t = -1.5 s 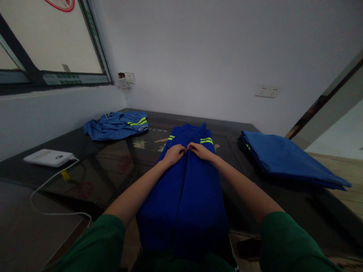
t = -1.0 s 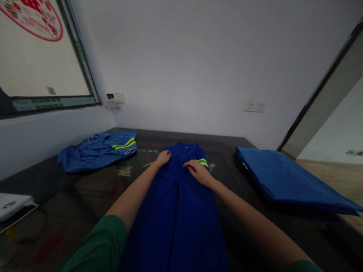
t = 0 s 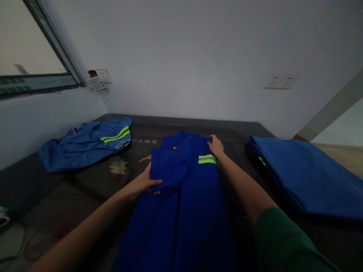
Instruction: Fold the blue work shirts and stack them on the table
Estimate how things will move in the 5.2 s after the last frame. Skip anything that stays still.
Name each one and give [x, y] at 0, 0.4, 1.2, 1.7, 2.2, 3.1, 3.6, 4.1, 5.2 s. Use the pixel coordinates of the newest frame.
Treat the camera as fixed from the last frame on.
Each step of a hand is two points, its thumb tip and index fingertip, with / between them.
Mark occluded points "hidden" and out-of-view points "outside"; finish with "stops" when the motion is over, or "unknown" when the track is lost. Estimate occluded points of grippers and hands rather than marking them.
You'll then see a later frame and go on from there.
royal blue work shirt: [181, 190] [180, 191] [182, 191] [182, 190] [182, 190] [179, 207] [179, 212] [180, 202] [180, 195]
left hand: [164, 179]/[155, 159] [162, 160]/[161, 151] [165, 167]/[166, 156] [168, 152]/[166, 147] [175, 158]/[173, 149] [174, 193]/[183, 180] [174, 197]/[180, 193] [184, 180]/[184, 178] [190, 178]/[189, 178]
right hand: [209, 142]/[210, 137] [193, 141]/[191, 139] [196, 146]/[196, 145] [209, 137]/[206, 137] [209, 141]/[209, 142] [186, 179]/[186, 178] [182, 179]/[182, 179] [185, 173]/[187, 172] [197, 169]/[194, 164]

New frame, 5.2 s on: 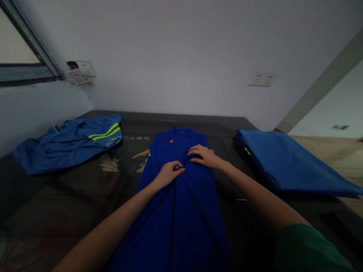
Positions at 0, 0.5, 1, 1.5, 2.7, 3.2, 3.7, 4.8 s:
left hand: [185, 169]/[184, 170] [174, 185]/[177, 179] [159, 159]/[154, 147] [156, 159]/[157, 148] [179, 169]/[179, 173] [177, 172]/[186, 165] [191, 191]/[197, 174] [193, 196]/[195, 179]
right hand: [190, 160]/[187, 157] [184, 169]/[182, 168] [180, 174]/[178, 173] [179, 174]/[177, 173] [195, 145]/[198, 141] [197, 139]/[199, 136] [195, 143]/[198, 140] [191, 139]/[194, 134]

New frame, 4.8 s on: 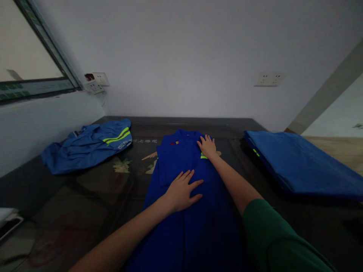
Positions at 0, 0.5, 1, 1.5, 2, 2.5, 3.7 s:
royal blue work shirt: [184, 189] [187, 188] [187, 186] [187, 185] [190, 186] [191, 185] [187, 189]
left hand: [201, 197]/[203, 181] [198, 190]/[197, 173] stops
right hand: [198, 142]/[201, 137] [189, 156]/[189, 147] [192, 145]/[194, 140] [200, 138]/[202, 138] [201, 136]/[204, 138] [201, 133]/[206, 138] [200, 141]/[200, 135]

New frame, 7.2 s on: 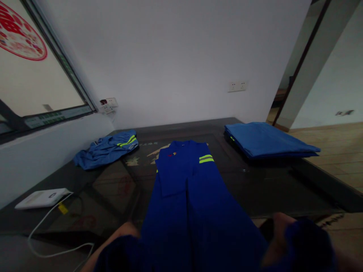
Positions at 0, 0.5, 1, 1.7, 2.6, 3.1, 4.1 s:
royal blue work shirt: hidden [193, 178] [188, 175] [187, 173] [186, 173] [184, 173] [191, 175]

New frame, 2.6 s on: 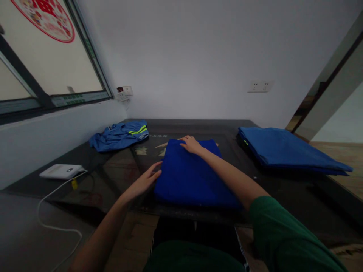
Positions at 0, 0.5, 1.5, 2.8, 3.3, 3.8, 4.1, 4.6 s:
left hand: [162, 170]/[163, 162] [161, 196]/[162, 183] [182, 147]/[179, 143] [173, 144]/[170, 143] [167, 140]/[168, 144] [171, 140]/[170, 139] [184, 148]/[180, 143] [179, 147]/[171, 144]
right hand: [181, 144]/[180, 140] [166, 152]/[168, 146] [216, 140]/[215, 140] [217, 143]/[215, 140] [208, 145]/[209, 143] [207, 146]/[209, 141] [202, 148]/[209, 143] [203, 148]/[211, 144]

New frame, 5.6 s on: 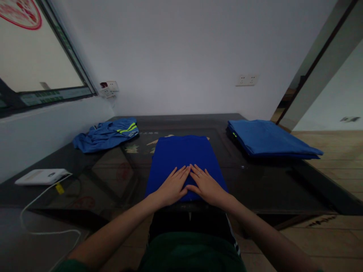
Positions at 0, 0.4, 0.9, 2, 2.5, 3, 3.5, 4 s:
royal blue work shirt: [185, 164] [185, 164] [185, 164] [187, 169] [185, 168] [220, 140] [277, 124] [269, 136]
left hand: [189, 188]/[191, 170] [186, 195]/[189, 176] [175, 185]/[174, 172] [161, 147]/[160, 146] [162, 145]/[163, 143] [192, 126]/[193, 120] [240, 108]/[245, 103] [240, 125]/[236, 117]
right hand: [187, 188]/[187, 171] [195, 189]/[194, 173] [208, 182]/[208, 170] [228, 175]/[225, 164] [219, 175]/[217, 154] [259, 138]/[246, 126] [327, 125]/[316, 117] [308, 139]/[305, 135]

